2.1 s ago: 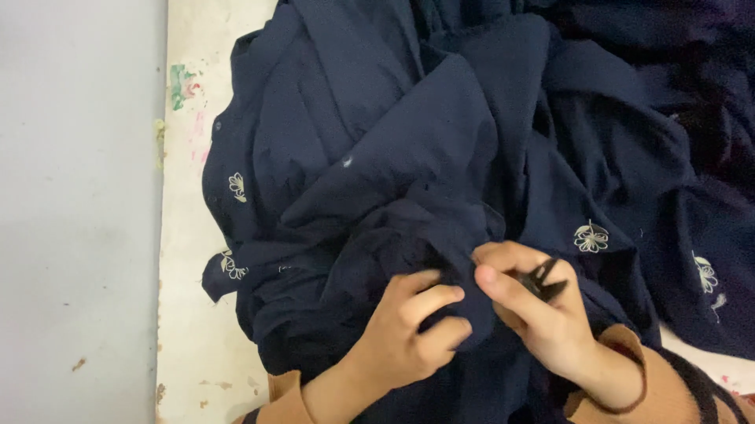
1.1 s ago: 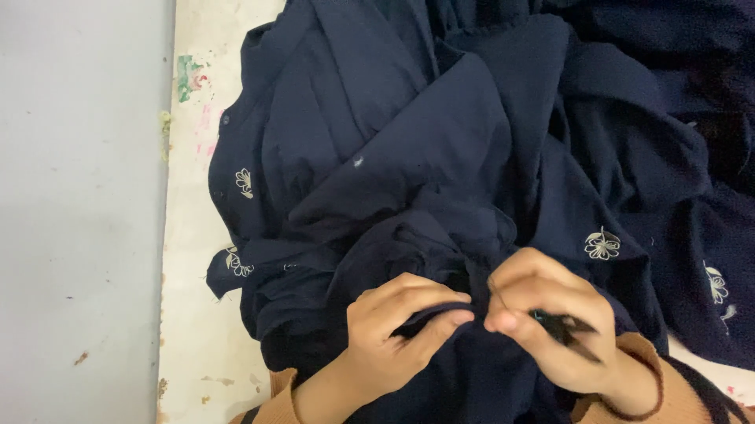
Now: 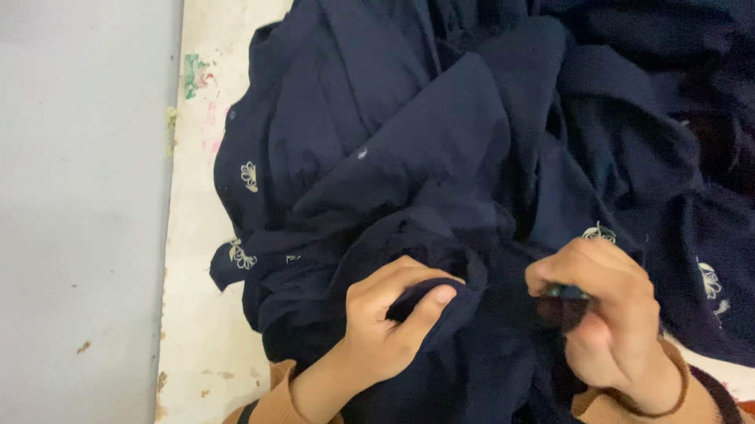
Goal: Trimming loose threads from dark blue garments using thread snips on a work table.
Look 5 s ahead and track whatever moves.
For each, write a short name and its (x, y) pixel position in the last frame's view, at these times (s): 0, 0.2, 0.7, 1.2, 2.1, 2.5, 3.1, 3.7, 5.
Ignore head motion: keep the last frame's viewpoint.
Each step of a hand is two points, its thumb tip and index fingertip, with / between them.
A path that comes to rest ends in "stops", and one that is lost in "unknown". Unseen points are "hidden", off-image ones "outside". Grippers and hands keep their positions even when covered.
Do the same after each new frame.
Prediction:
teal-handled thread snips: (564, 300) (540, 277) (549, 281) (598, 303) (566, 339) (589, 336) (527, 279) (609, 305) hidden
dark blue embroidered garment: (419, 221) (424, 220) (424, 222) (427, 221) (431, 233) (425, 227) (440, 232) (438, 232) (424, 228)
left hand: (449, 285)/(456, 282) (449, 284)/(458, 284) (453, 290)/(460, 287) (461, 290)/(468, 285) (462, 321)/(464, 318) (480, 308)/(469, 318) (451, 309)/(463, 319) (463, 320)/(470, 323) (436, 288)/(436, 300)
right hand: (580, 347)/(530, 286) (533, 272)/(515, 264) (517, 275)/(500, 276) (536, 323)/(537, 260) (527, 364)/(503, 362) (550, 336)/(527, 324) (521, 280)/(511, 263) (557, 324)/(532, 276) (556, 403)/(543, 369)

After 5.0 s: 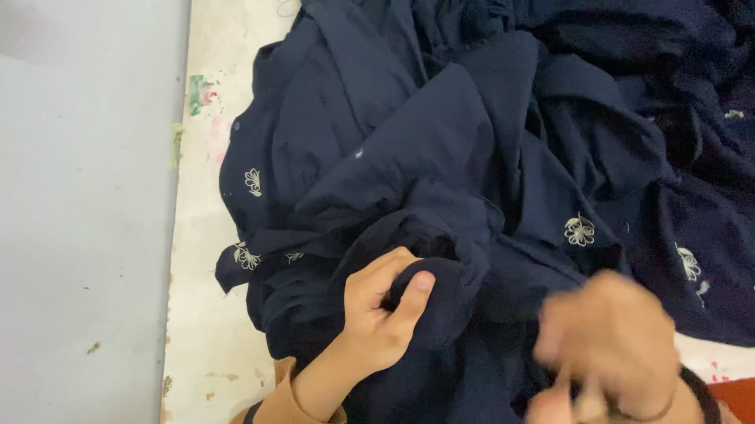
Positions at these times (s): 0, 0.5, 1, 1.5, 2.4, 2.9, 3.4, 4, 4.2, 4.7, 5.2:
teal-handled thread snips: hidden (531, 274) (513, 311) (524, 297) (472, 133) (578, 120) (569, 138) (543, 101) (543, 90) (598, 95) (737, 61)
dark blue embroidered garment: (416, 221) (418, 216) (420, 214) (422, 218) (419, 196) (417, 201) (453, 211) (475, 245) (465, 242) (449, 236) (449, 231)
left hand: (429, 275)/(430, 289) (434, 279)/(439, 289) (433, 270)/(437, 275) (457, 301)/(433, 300) (404, 143)/(407, 157) (369, 68)/(380, 111) (388, 42)/(376, 107) (390, 60)/(447, 33) (383, 55)/(448, 43) (499, 141)/(474, 91) (334, 18)/(359, 63)
right hand: (546, 380)/(532, 350) (504, 260)/(497, 264) (466, 348)/(492, 294) (484, 271)/(487, 240) (446, 123)/(455, 129) (472, 84)/(491, 92) (430, 125)/(448, 107) (560, 55)/(517, 60) (520, 77)/(523, 56) (489, 84)/(504, 98) (538, 8)/(553, 35)

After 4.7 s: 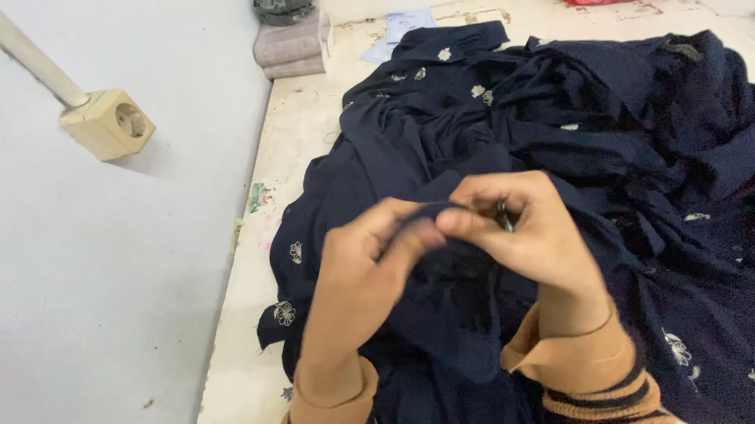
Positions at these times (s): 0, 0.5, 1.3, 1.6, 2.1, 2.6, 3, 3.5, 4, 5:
teal-handled thread snips: (504, 216) (555, 203) (491, 197) (520, 227) (476, 186) (457, 195) (455, 177) (447, 182) (440, 207) (639, 190)
dark blue embroidered garment: (425, 294) (423, 290) (416, 296) (409, 294) (419, 295) (443, 299) (438, 295) (441, 290) (460, 288) (415, 290)
left hand: (443, 239)/(433, 213) (362, 181)/(373, 199) (368, 188)/(377, 198) (337, 169)/(345, 181) (387, 179)/(390, 170) (356, 165)/(382, 161) (412, 171)/(418, 153) (403, 184)/(400, 166) (389, 191)/(379, 181) (338, 213)/(356, 201)
right hand: (445, 208)/(455, 215) (461, 176)/(471, 187) (434, 192)/(432, 204) (479, 226)/(443, 198) (418, 183)/(422, 166) (402, 198)/(397, 199) (414, 175)/(425, 161) (399, 171)/(402, 163) (407, 189)/(395, 186) (578, 180)/(578, 177)

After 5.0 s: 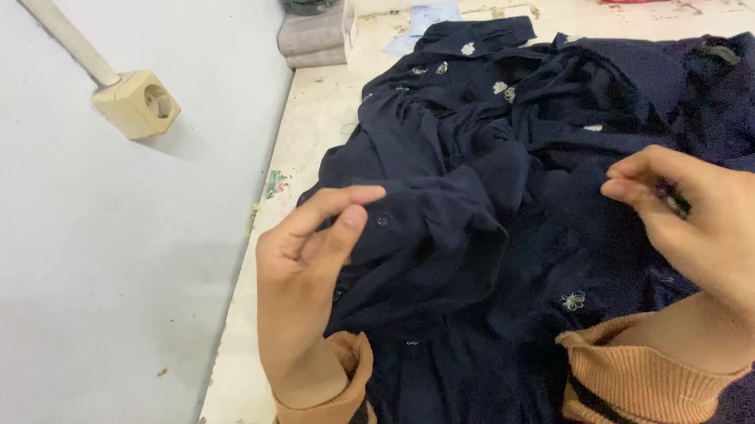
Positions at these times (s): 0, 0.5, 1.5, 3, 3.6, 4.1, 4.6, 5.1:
teal-handled thread snips: (672, 200) (735, 150) hidden (497, 181) (623, 316) (579, 212) (571, 384) (615, 415)
dark blue embroidered garment: (431, 289) (448, 282) (444, 225) (452, 249) (442, 243) (444, 255) (456, 252) (451, 252)
left hand: (359, 207)/(377, 195) (173, 196)/(69, 228) (275, 153)/(239, 102) (415, 223)/(448, 212) (499, 293)/(506, 258) (289, 213)/(289, 259) (466, 307)/(489, 284) (474, 317)/(485, 322)
right hand: (607, 186)/(607, 184) (691, 115)/(697, 118) unknown

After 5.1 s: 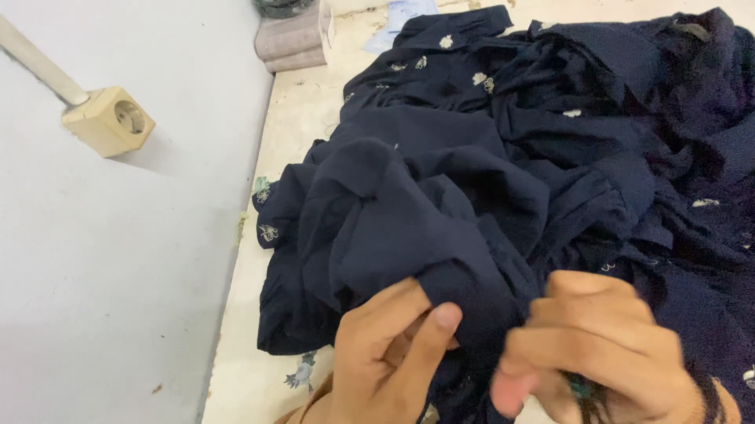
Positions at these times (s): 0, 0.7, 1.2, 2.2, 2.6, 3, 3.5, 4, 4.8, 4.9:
teal-handled thread snips: (586, 395) (561, 312) (570, 313) (570, 377) (530, 322) (563, 364) (585, 351) (562, 396) (524, 315) (515, 318)
left hand: (448, 308)/(463, 312) (438, 312)/(460, 297) (432, 308)/(457, 296) (424, 286)/(447, 280) (397, 269)/(424, 265) (408, 271)/(451, 310) (389, 265)/(424, 279) (384, 269)/(415, 287) (381, 272)/(420, 286) (388, 271)/(418, 297)
right hand: (503, 355)/(504, 350) (561, 320)/(501, 317) (554, 311)/(520, 318) (515, 375)/(500, 316) (466, 313)/(490, 270) (499, 329)/(492, 304) (537, 332)/(522, 342) (465, 342)/(484, 317) (513, 319)/(508, 297) (510, 316)/(499, 299)

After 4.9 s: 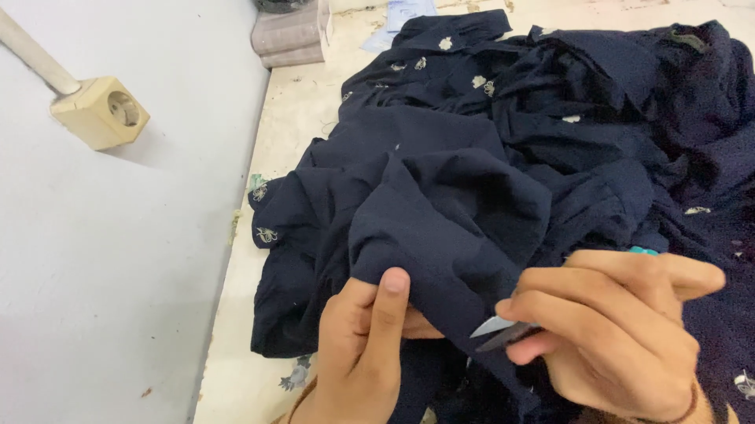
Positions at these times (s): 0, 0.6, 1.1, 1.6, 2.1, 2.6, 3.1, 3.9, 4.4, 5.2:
teal-handled thread snips: (528, 326) (589, 303) (617, 281) (647, 285) (525, 331) (608, 273) (613, 396) (553, 296) (545, 308) (619, 331)
dark blue embroidered garment: (422, 247) (429, 251) (423, 251) (427, 248) (431, 254) (438, 252) (442, 254) (439, 253) (440, 252) (447, 253)
left hand: (398, 277)/(426, 303) (414, 279)/(413, 331) (524, 348)/(522, 324) (470, 333)/(519, 313) (450, 255)/(477, 260) (455, 271)/(484, 286) (448, 289)/(465, 309) (440, 296)/(462, 319) (487, 346)/(496, 319) (444, 294)/(450, 319)
right hand: (525, 325)/(511, 306) (511, 286)/(507, 302) (537, 252)/(538, 291) (572, 228)/(558, 264) (466, 283)/(472, 270) (519, 258)/(557, 251) (513, 328)/(511, 312) (542, 297)/(536, 279) (486, 362)/(486, 259) (520, 347)/(513, 308)

